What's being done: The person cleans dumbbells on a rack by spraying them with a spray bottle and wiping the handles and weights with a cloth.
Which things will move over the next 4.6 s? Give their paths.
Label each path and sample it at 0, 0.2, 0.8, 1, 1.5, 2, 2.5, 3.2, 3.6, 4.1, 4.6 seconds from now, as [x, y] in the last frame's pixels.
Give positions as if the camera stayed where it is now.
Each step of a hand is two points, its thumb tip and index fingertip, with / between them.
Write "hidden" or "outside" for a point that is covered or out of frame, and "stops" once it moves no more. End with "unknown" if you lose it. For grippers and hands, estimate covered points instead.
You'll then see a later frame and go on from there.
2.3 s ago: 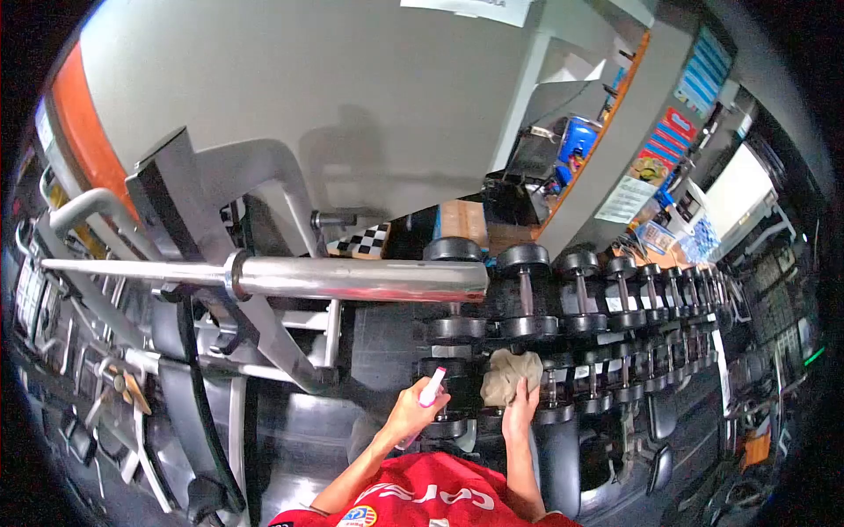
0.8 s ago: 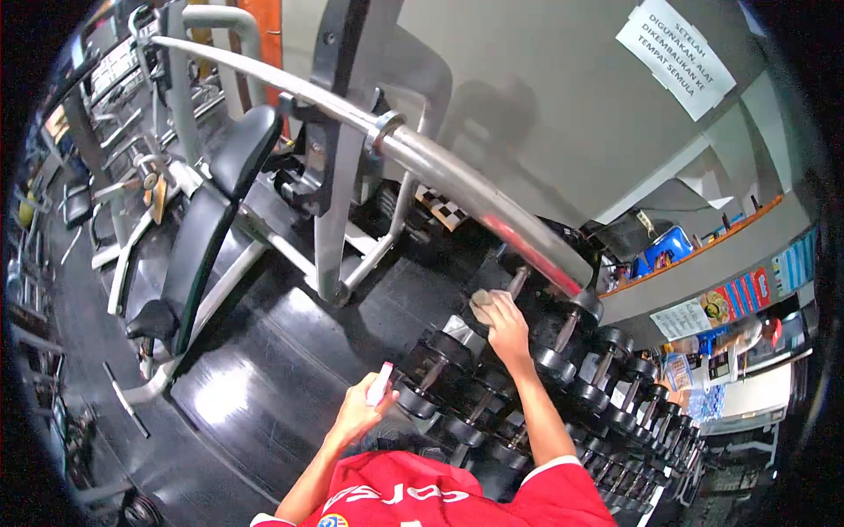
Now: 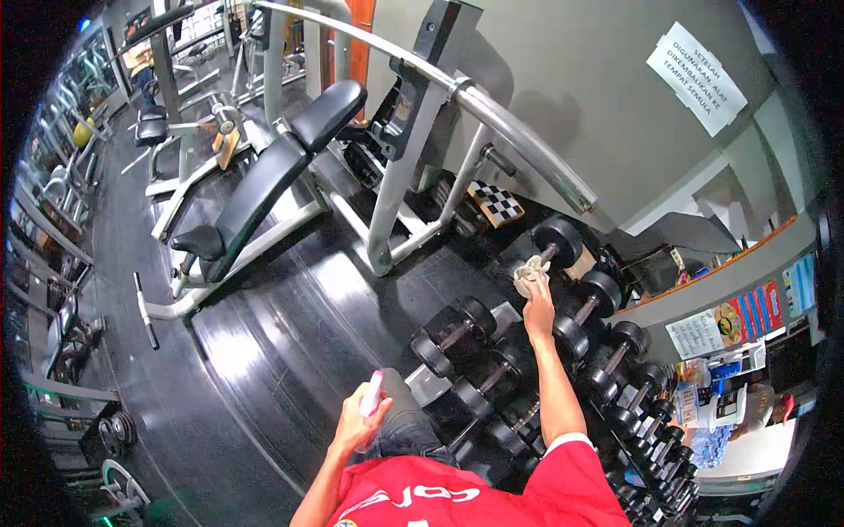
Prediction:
pink and white spray bottle: [369, 402] [376, 404] [390, 400] [406, 390] [461, 369] [459, 354] [456, 357] [449, 354] [461, 350] [467, 344] [474, 343]
beige cleaning cloth: [531, 275] [531, 276] [533, 301] [510, 345] [539, 294] [542, 294] [509, 260] [534, 288] [536, 313] [529, 327] [522, 319]
left hand: [392, 400]/[382, 395] [397, 404]/[389, 402] [412, 401]/[403, 396] [427, 387]/[418, 383] [481, 365]/[471, 361] [479, 348]/[469, 345] [476, 350]/[465, 348] [469, 347]/[459, 346] [482, 346]/[472, 342] [487, 343]/[479, 339] [495, 344]/[486, 340]
right hand: [534, 298]/[525, 281] [531, 301]/[523, 281] [526, 326]/[528, 305] [523, 339]/[530, 335] [530, 310]/[537, 292] [532, 315]/[536, 300] [486, 272]/[485, 270] [537, 315]/[528, 298] [540, 328]/[537, 311] [545, 324]/[544, 319] [540, 314]/[541, 306]

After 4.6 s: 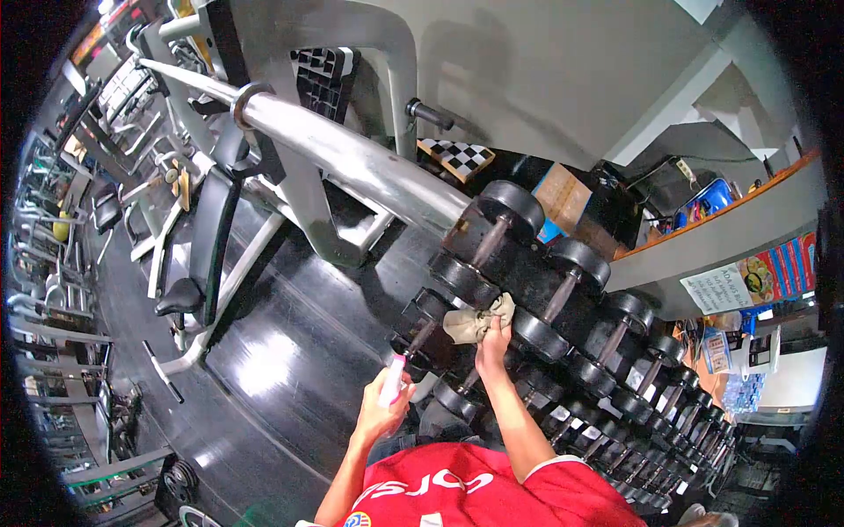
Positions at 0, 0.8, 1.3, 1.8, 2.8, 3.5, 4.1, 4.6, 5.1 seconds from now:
pink and white spray bottle: [390, 390] [405, 382] [368, 351] [354, 332] [356, 312] [331, 340] [294, 327] [328, 264] [316, 247]
beige cleaning cloth: [476, 321] [488, 316] [501, 305] [479, 315] [445, 328] [451, 318] [446, 297] [431, 307] [425, 286]
left hand: [416, 387]/[407, 381] [430, 384]/[424, 377] [389, 358]/[387, 351] [373, 342]/[372, 336] [373, 324]/[374, 317] [347, 350]/[352, 345] [308, 337]/[312, 333] [343, 280]/[347, 274] [332, 260]/[336, 257]
right hand: [497, 314]/[501, 299] [495, 321]/[496, 309] [496, 313]/[504, 304] [417, 275]/[417, 264] [467, 336]/[469, 328] [467, 333]/[468, 320] [468, 306]/[472, 297] [446, 326]/[459, 318] [435, 290]/[436, 281]

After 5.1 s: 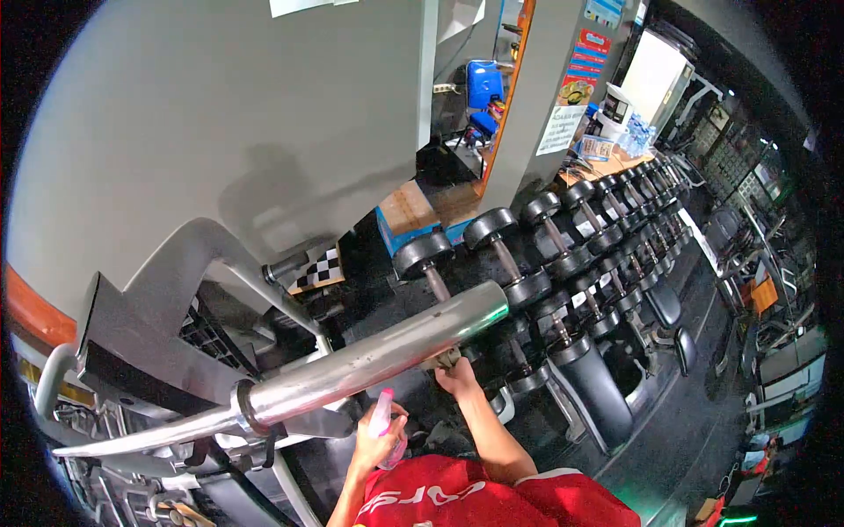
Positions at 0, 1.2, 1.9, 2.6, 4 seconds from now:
pink and white spray bottle: [385, 427] [396, 441] [473, 465] [469, 417] [459, 448]
beige cleaning cloth: [443, 358] [488, 335] [535, 419] [532, 432] [448, 352]
left hand: [405, 419]/[403, 414] [414, 432]/[409, 427] [492, 460]/[474, 444] [478, 398]/[471, 397] [471, 444]/[468, 439]
right hand: [450, 352]/[444, 347] [490, 307]/[486, 303] [562, 403]/[534, 400] [555, 418]/[536, 416] [442, 370]/[435, 367]

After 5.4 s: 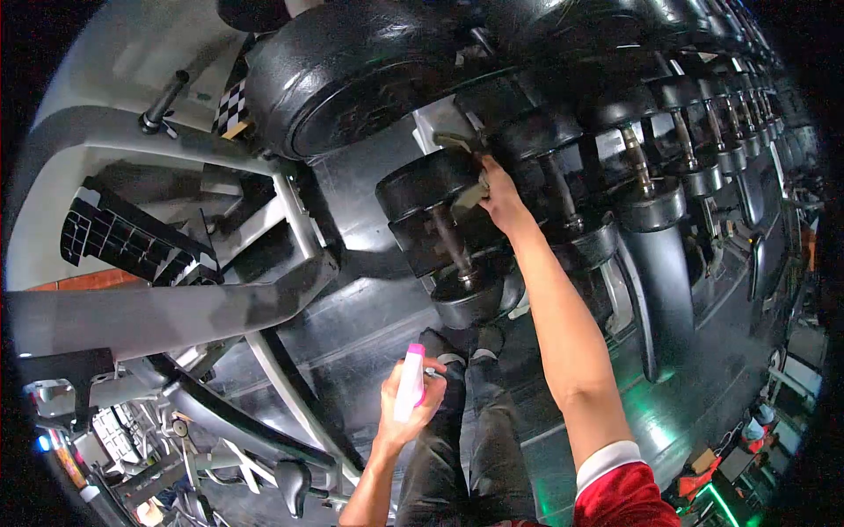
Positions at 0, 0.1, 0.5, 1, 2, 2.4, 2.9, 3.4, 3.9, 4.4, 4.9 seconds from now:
pink and white spray bottle: [411, 385] [410, 385] [407, 384] [408, 381] [403, 381] [402, 390] [394, 400] [418, 381] [439, 367] [435, 370] [406, 375]
beige cleaning cloth: [467, 175] [465, 176] [402, 140] [414, 145] [493, 184] [471, 200] [401, 243] [482, 209] [571, 246] [453, 244] [412, 289]
left hand: [442, 383]/[436, 369] [440, 384]/[435, 370] [436, 380]/[430, 369] [435, 374]/[428, 364] [433, 374]/[426, 363] [430, 385]/[423, 373] [417, 391]/[411, 381] [445, 375]/[437, 363] [463, 352]/[453, 347] [458, 364]/[448, 351] [430, 372]/[422, 362]
right hand: [480, 157]/[473, 159] [477, 161]/[473, 161] [418, 144]/[425, 132] [425, 129]/[432, 121] [491, 210]/[487, 190] [487, 175]/[479, 170] [416, 235]/[403, 221] [520, 202]/[506, 188] [592, 246]/[581, 229] [452, 276]/[440, 262] [422, 292]/[420, 285]

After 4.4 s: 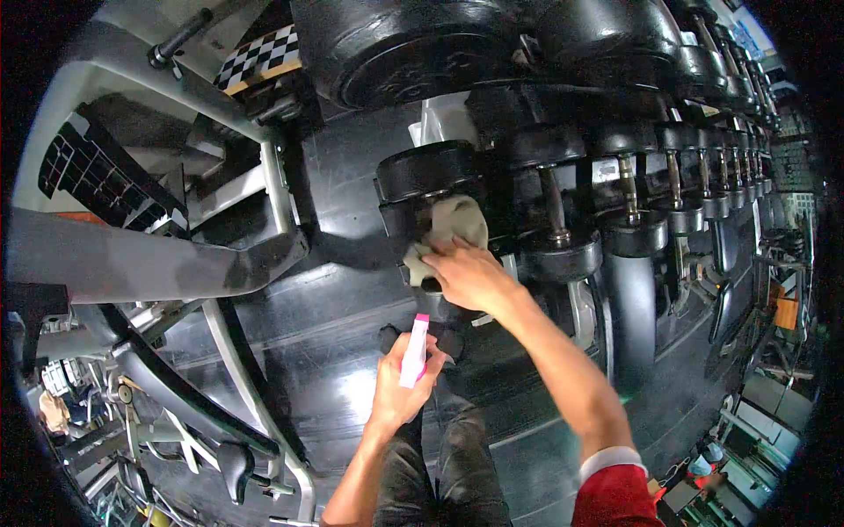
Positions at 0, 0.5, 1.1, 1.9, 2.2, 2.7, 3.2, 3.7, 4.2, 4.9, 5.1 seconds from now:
pink and white spray bottle: [414, 360] [382, 361] [376, 367] [375, 370] [383, 379] [410, 402] [391, 424] [385, 429] [385, 431] [397, 441] [398, 445]
beige cleaning cloth: [447, 235] [395, 275] [450, 272] [421, 271] [411, 285] [503, 271] [434, 272] [423, 304] [473, 306] [457, 310] [466, 307]
left hand: [439, 356]/[430, 342] [408, 361]/[400, 350] [402, 368]/[394, 359] [399, 362]/[390, 353] [408, 372]/[399, 363] [434, 394]/[425, 387] [410, 420]/[405, 409] [408, 422]/[401, 416] [406, 424]/[400, 416] [420, 436]/[414, 434] [417, 439]/[412, 432]
right hand: [441, 266]/[430, 251] [405, 279]/[403, 272] [467, 258]/[470, 248] [395, 305]/[391, 298] [415, 319]/[403, 315] [510, 284]/[508, 273] [418, 329]/[409, 310] [439, 338]/[422, 326] [484, 286]/[478, 280] [475, 306]/[470, 298] [477, 300]/[474, 295]

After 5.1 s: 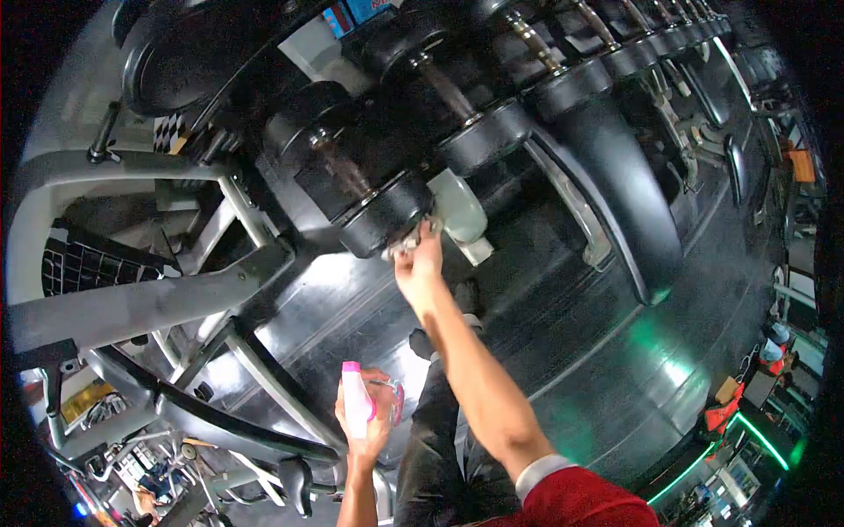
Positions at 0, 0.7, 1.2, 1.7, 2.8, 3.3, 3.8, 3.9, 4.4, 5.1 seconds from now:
pink and white spray bottle: [363, 401] [354, 428] outside hidden hidden hidden hidden hidden hidden hidden
beige cleaning cloth: [411, 237] [375, 261] [585, 349] outside hidden hidden hidden hidden hidden hidden
left hand: [382, 390]/[375, 383] [371, 419]/[364, 410] outside unknown
right hand: [420, 225]/[415, 221] [392, 243]/[391, 240] [609, 364]/[591, 319] outside unknown

